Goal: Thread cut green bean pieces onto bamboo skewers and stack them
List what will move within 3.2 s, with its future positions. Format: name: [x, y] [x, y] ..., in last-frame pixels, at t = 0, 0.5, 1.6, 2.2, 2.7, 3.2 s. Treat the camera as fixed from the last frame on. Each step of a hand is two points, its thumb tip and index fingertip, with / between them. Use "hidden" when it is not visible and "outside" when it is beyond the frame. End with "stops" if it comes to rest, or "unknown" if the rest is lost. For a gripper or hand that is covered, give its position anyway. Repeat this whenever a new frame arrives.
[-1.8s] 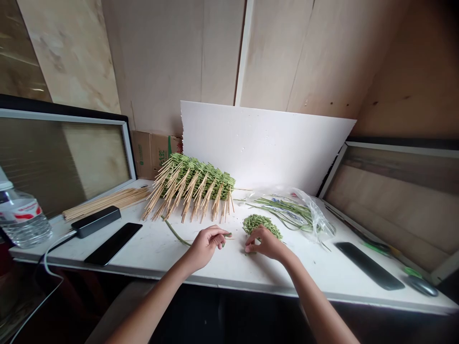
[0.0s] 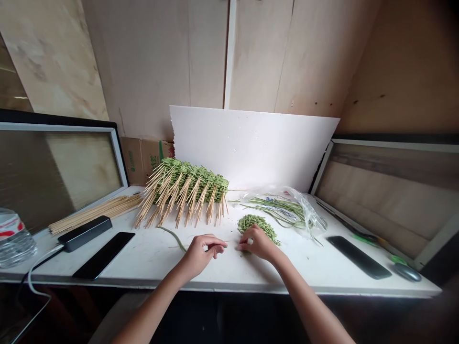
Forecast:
left hand: [223, 245]/[228, 246] [227, 247]/[223, 236] [219, 254]/[226, 263] [221, 242]/[223, 247] [220, 245]/[223, 254] [224, 241]/[223, 239]
right hand: [236, 247]/[239, 246] [229, 244]/[225, 242] [224, 251]/[227, 254] [227, 239]/[223, 242] [228, 238]/[227, 246] [236, 243]/[237, 245]

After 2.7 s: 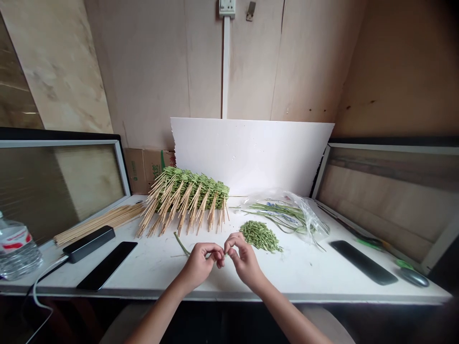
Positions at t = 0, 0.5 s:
left hand: [221, 253]/[224, 261] [224, 248]/[223, 246]
right hand: [228, 245]/[227, 254] [237, 251]/[238, 252]

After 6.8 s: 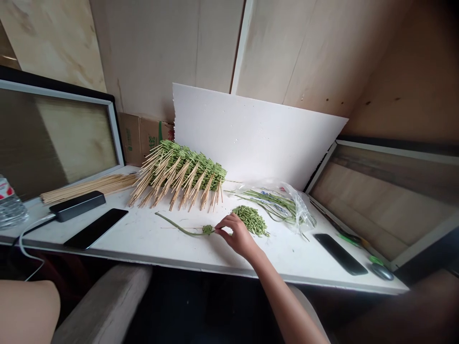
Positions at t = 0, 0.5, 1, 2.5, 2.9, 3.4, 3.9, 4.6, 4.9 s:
long green bean: [181, 229] [180, 227] [162, 216] [167, 228] [165, 228] [165, 229] stops
right hand: [217, 230]/[215, 231] [218, 229]/[216, 229] [222, 223]/[219, 215] [216, 227]/[215, 229] [227, 230]/[230, 231] [226, 223]/[225, 225] [213, 229]/[214, 227] [215, 227]/[215, 228] [229, 225]/[231, 227]

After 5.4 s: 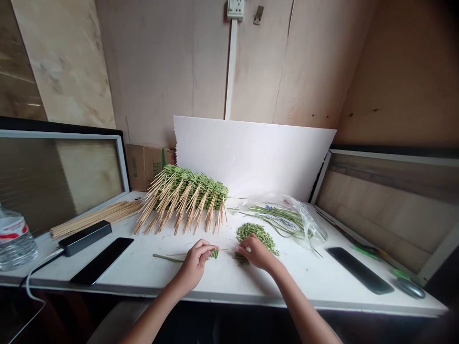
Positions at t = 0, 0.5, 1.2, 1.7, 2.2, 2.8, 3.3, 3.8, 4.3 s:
left hand: [211, 249]/[220, 249] [217, 254]/[218, 245] [214, 255]/[218, 262] [214, 257]/[216, 270] [213, 253]/[216, 259] [214, 254]/[219, 257] [215, 254]/[216, 253] [214, 254]/[218, 254] [212, 257]/[217, 263]
right hand: [236, 247]/[241, 256] [218, 256]/[218, 254] [218, 254]/[216, 259] [216, 258]/[218, 262] [229, 247]/[229, 248] [236, 256]/[237, 253] [220, 251]/[217, 251] [215, 260]/[216, 254] [219, 252]/[221, 255]

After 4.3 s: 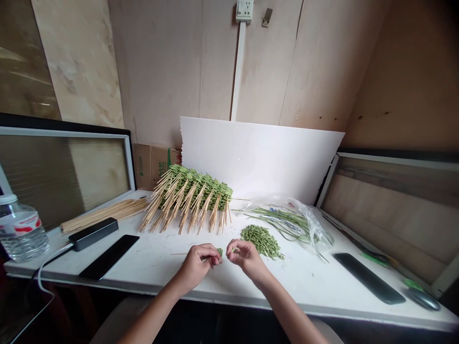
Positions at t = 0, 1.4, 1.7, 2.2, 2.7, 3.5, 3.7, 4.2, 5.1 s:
long green bean: hidden [207, 259] [188, 257] [198, 258] [207, 259] [213, 256] [210, 258] hidden hidden
left hand: [217, 258]/[222, 265] [219, 255]/[222, 255] [217, 257]/[223, 265] [216, 255]/[223, 258] [222, 261]/[223, 255] [217, 259]/[222, 255] [219, 258]/[223, 256] [216, 264]/[225, 273] [212, 254]/[222, 255]
right hand: [225, 253]/[226, 256] [228, 254]/[226, 251] [222, 257]/[222, 261] [234, 250]/[237, 252] [236, 248]/[238, 252] [222, 258]/[223, 256] [223, 254]/[224, 256] [224, 263]/[222, 267] [241, 250]/[243, 254]

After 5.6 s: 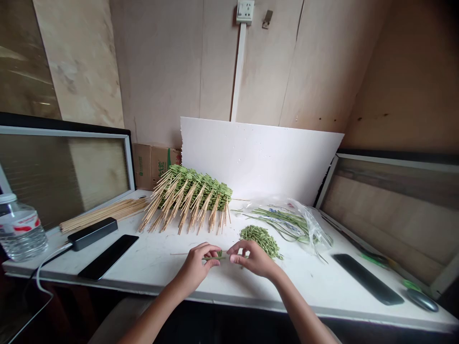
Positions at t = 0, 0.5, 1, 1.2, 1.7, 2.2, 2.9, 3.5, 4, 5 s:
long green bean: [214, 258] [223, 257] hidden hidden hidden [216, 260] [217, 248] stops
left hand: [220, 259]/[222, 252] [215, 257]/[222, 257] [215, 267]/[223, 276] [219, 262]/[225, 268] [222, 261]/[223, 259] [221, 262]/[223, 254] [222, 252]/[220, 247] [222, 250]/[223, 255] [221, 249]/[224, 254] [216, 247]/[216, 259]
right hand: [229, 258]/[229, 257] [223, 260]/[223, 255] [221, 262]/[224, 268] [227, 254]/[227, 256] [241, 254]/[242, 256] [225, 261]/[224, 261] [223, 255]/[222, 259] [222, 257]/[222, 254] [222, 253]/[222, 254] [222, 253]/[220, 257]

